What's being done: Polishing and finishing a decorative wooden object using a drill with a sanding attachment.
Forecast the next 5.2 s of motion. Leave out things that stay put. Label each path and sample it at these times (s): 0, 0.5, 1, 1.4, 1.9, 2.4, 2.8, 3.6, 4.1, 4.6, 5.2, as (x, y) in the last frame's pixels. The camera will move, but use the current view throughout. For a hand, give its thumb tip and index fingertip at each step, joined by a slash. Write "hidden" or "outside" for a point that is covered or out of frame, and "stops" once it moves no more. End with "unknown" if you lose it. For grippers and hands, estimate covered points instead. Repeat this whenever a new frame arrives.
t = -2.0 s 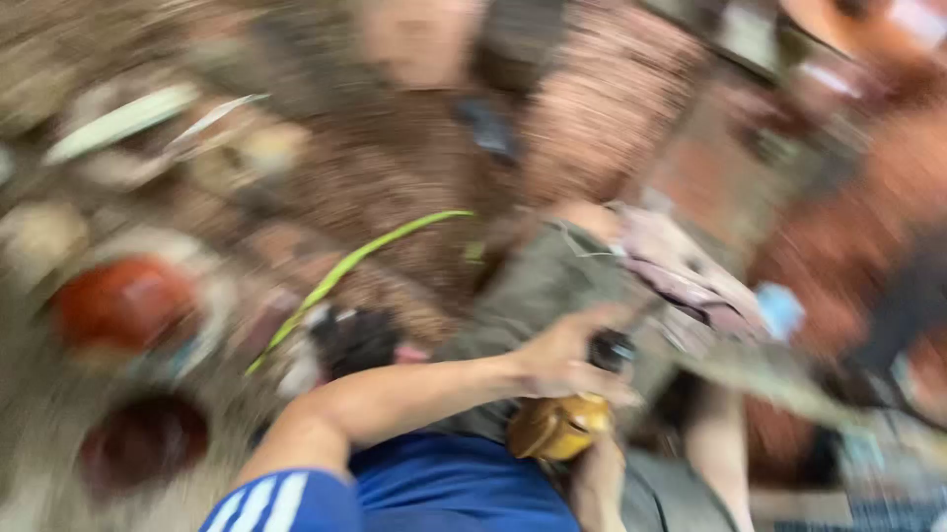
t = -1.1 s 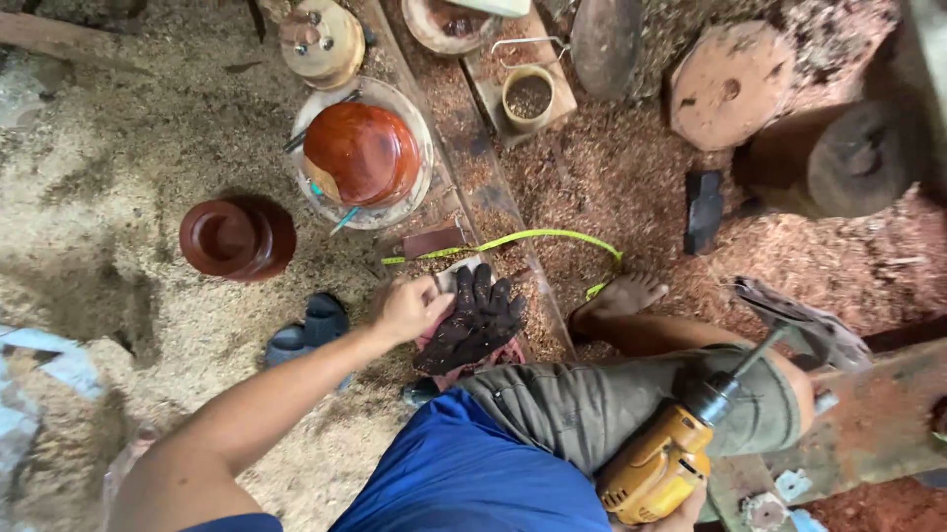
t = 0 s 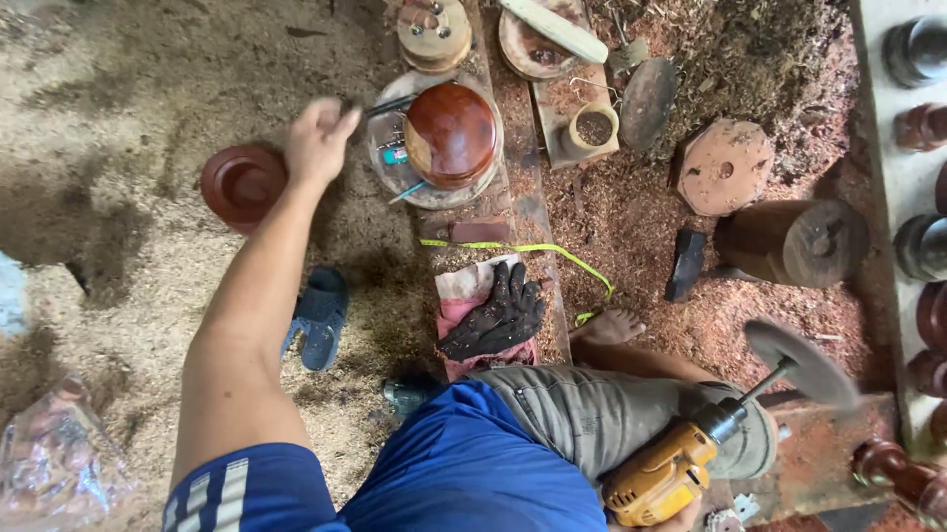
yellow electric drill: hidden hidden (640, 464) (628, 473) (598, 457) (612, 471) (635, 514) (598, 479) (634, 488) (606, 475) (629, 489)
sanding disc attachment on a shaft: hidden hidden (804, 380) (803, 413) (748, 399) (755, 386) (791, 441) (756, 393) (771, 425) (743, 411) (770, 436)
glossy red-brown wooden lid: (450, 136) (461, 135) (419, 84) (453, 91) (404, 61) (481, 117) stops
black chuck key: hidden hidden hidden hidden hidden (634, 316) hidden hidden outside stops
left hand: (357, 116)/(338, 107) (476, 181)/(465, 85) (434, 99)/outside (469, 120)/(446, 38) (464, 102)/(450, 99) (661, 294)/(661, 302) outside outside (708, 498)/(722, 484) (702, 490)/(722, 477) (774, 495)/(789, 486)

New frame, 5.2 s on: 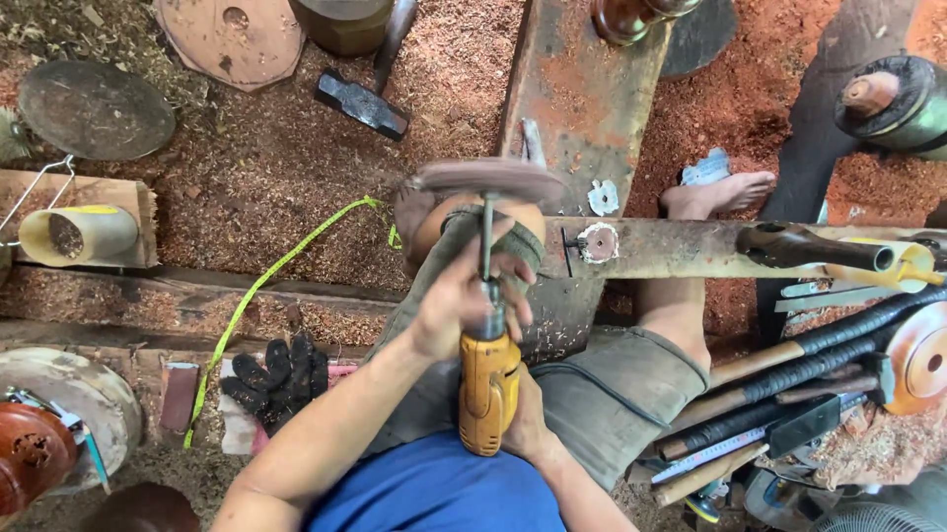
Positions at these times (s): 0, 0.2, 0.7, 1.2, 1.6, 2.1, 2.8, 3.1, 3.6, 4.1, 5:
yellow electric drill: (488, 384) (488, 381) (480, 385) (473, 379) (473, 378) (479, 378) (482, 384) (486, 379) (490, 396) (511, 410) (541, 419)
sanding disc attachment on a shaft: (488, 182) (404, 202) (447, 162) (419, 153) (430, 179) (467, 208) (463, 215) (472, 206) (477, 211) (552, 272) (650, 258)
black chuck key: (570, 248) (570, 248) (570, 248) (570, 248) (570, 248) (570, 248) (570, 248) (570, 248) (573, 241) (589, 264) (646, 346)
left hand: (487, 290)/(512, 227) (494, 238)/(501, 258) (493, 231)/(502, 250) (433, 203)/(446, 229) (450, 231)/(455, 252) (476, 260)/(488, 275) (480, 265)/(484, 279) (507, 323)/(496, 283) (507, 337)/(497, 293) (532, 400)/(538, 384) (592, 381)/(591, 368)
right hand: (468, 398)/(485, 362) (467, 394)/(487, 361) (470, 392)/(492, 376) (471, 391)/(501, 361) (472, 389)/(502, 357) (475, 386)/(499, 363) (475, 393)/(510, 349) (476, 389)/(510, 353) (558, 249)/(572, 228) (588, 269)/(604, 236) (637, 376)/(632, 352)

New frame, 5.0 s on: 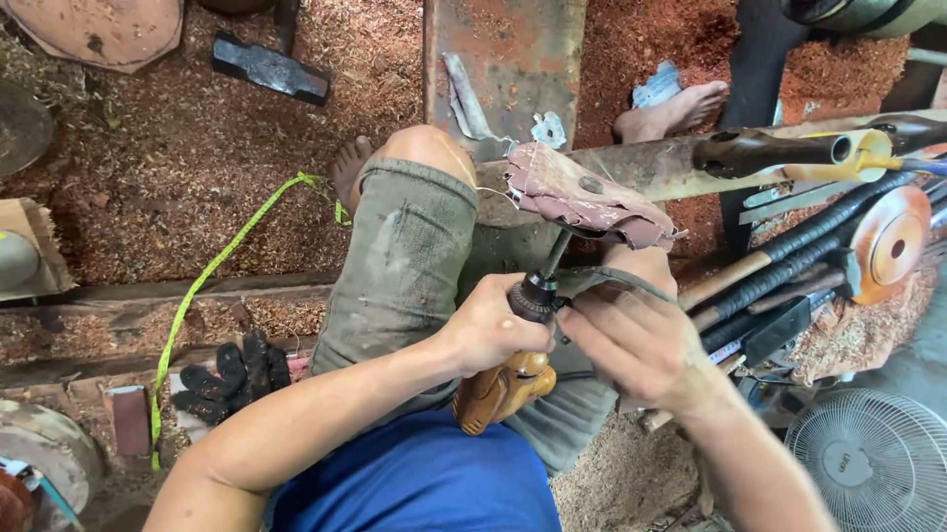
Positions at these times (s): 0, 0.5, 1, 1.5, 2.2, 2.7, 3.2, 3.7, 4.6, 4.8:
yellow electric drill: (500, 387) (500, 387) (485, 373) (492, 378) (496, 398) (511, 392) (501, 395) (514, 400) (489, 371) (472, 354)
sanding disc attachment on a shaft: (589, 197) (604, 205) (532, 176) (540, 179) (557, 210) (602, 227) (593, 231) (532, 204) (575, 234) (530, 255)
black chuck key: (564, 307) (538, 292) (520, 281) (525, 274) (563, 326) (621, 359) (575, 315) (586, 304) hidden hidden
left hand: (547, 339)/(545, 324) (552, 343)/(555, 327) (505, 325)/(523, 295) (518, 322)/(523, 285) (524, 348)/(532, 306) (556, 360)/(545, 309) (550, 358)/(553, 303) (524, 342)/(529, 290) (541, 347)/(533, 313) (494, 343)/(507, 325)
right hand: (588, 327)/(576, 304) (589, 359)/(562, 322) (546, 309)/(492, 297) (541, 322)/(511, 294) (548, 326)/(559, 320) (640, 372)/(665, 351) (583, 351)/(574, 331) (537, 342)/(512, 310) (613, 284)/(620, 266) (561, 249)/(571, 229)

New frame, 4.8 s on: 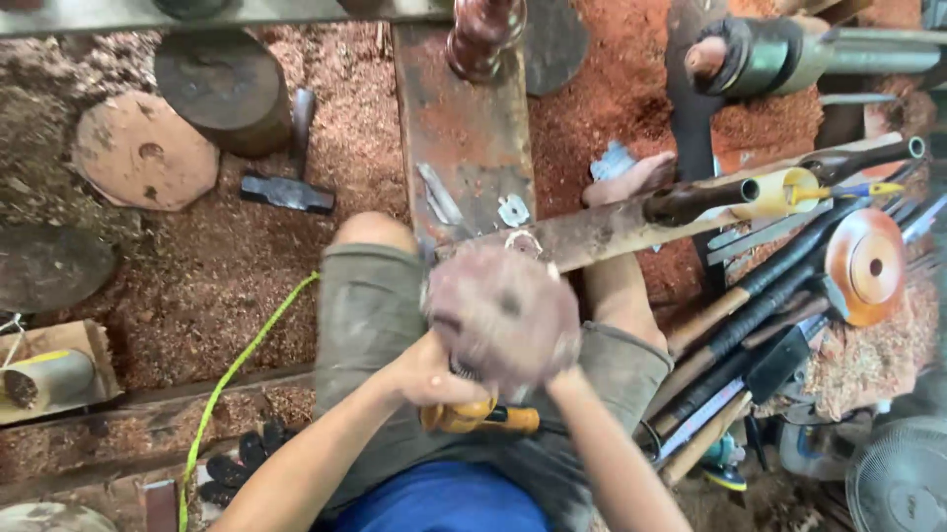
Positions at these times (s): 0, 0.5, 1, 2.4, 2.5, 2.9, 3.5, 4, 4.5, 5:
yellow electric drill: (462, 409) (454, 381) (458, 342) (429, 301) (429, 303) (500, 285) (451, 256) (435, 277) (448, 316) (492, 259)
sanding disc attachment on a shaft: (503, 312) (469, 243) (462, 164) (412, 127) (413, 131) (537, 150) (478, 115) (455, 124) (454, 169) (536, 127)
left hand: (481, 396)/(491, 379) (474, 335)/(470, 317) (475, 287)/(470, 254) (438, 250)/(427, 236) (438, 252)/(428, 234) (530, 237)/(513, 214) (473, 201)/(466, 187) (448, 221)/(441, 200) (458, 259)/(444, 242) (517, 207)/(504, 188)
right hand: (536, 305)/(543, 286) (513, 384)/(529, 325) (467, 382)/(494, 328) (461, 351)/(467, 284) (461, 352)/(465, 287) (503, 340)/(533, 277) (473, 308)/(492, 235) (461, 326)/(475, 254) (477, 373)/(492, 295) (501, 315)/(530, 245)

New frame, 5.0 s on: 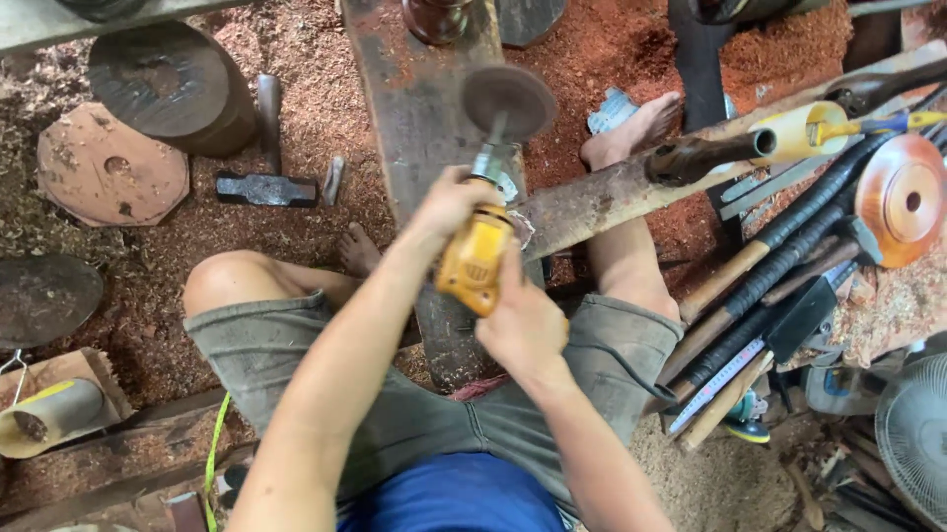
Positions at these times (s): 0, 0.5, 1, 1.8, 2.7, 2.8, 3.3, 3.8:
yellow electric drill: (476, 254) (428, 305) (454, 348) hidden hidden hidden hidden hidden
sanding disc attachment on a shaft: (507, 102) (419, 133) (454, 220) (426, 361) (423, 389) (414, 380) (465, 316) (473, 307)
left hand: (498, 194)/(483, 172) (434, 248)/(425, 226) (474, 313)/(466, 301) (366, 363)/(407, 308) (353, 377)/(356, 358) (344, 356)/(358, 343) (373, 302)/(385, 285) (402, 360)/(404, 344)
right hand: (492, 315)/(514, 237) (461, 356)/(464, 284) (481, 384)/(500, 336) (462, 395)/(460, 373) (415, 385)/(403, 360) (407, 384)/(378, 356) (461, 359)/(452, 333) (457, 368)/(463, 341)

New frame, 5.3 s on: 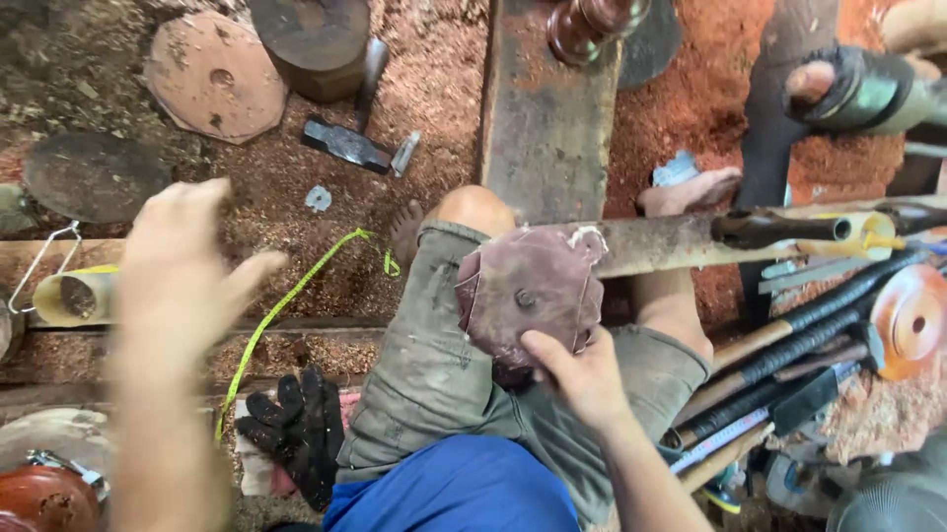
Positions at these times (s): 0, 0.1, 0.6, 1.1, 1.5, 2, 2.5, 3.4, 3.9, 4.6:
yellow electric drill: hidden hidden (533, 357) (533, 357) (523, 298) (576, 356) (623, 408) (611, 438) (591, 416) (572, 412)
sanding disc attachment on a shaft: (528, 296) (528, 295) (504, 296) (538, 256) (533, 208) (619, 237) (713, 268) (729, 325) (684, 300) (663, 298)
small white-edged sandpaper disc: (587, 244) (587, 244) (587, 244) (587, 244) (587, 244) (587, 244) (587, 244) (604, 246) (512, 225) (330, 182)
glossy turned wooden stand: (593, 27) (593, 27) (593, 27) (593, 27) (593, 27) (593, 27) (593, 27) (593, 27) (593, 27) outside
left hand: (285, 301)/(265, 253) (384, 239)/(376, 196) (464, 228)/(480, 232) (279, 255)/(254, 273) (405, 234)/(387, 227) (570, 330)/(562, 322) (289, 316)/(279, 311) (598, 268)/(622, 248) (325, 185)/(308, 156) outside
right hand: (532, 335)/(537, 336) (526, 338)/(530, 332) (556, 243)/(540, 226) (561, 303)/(567, 286) (498, 313)/(525, 287) unknown

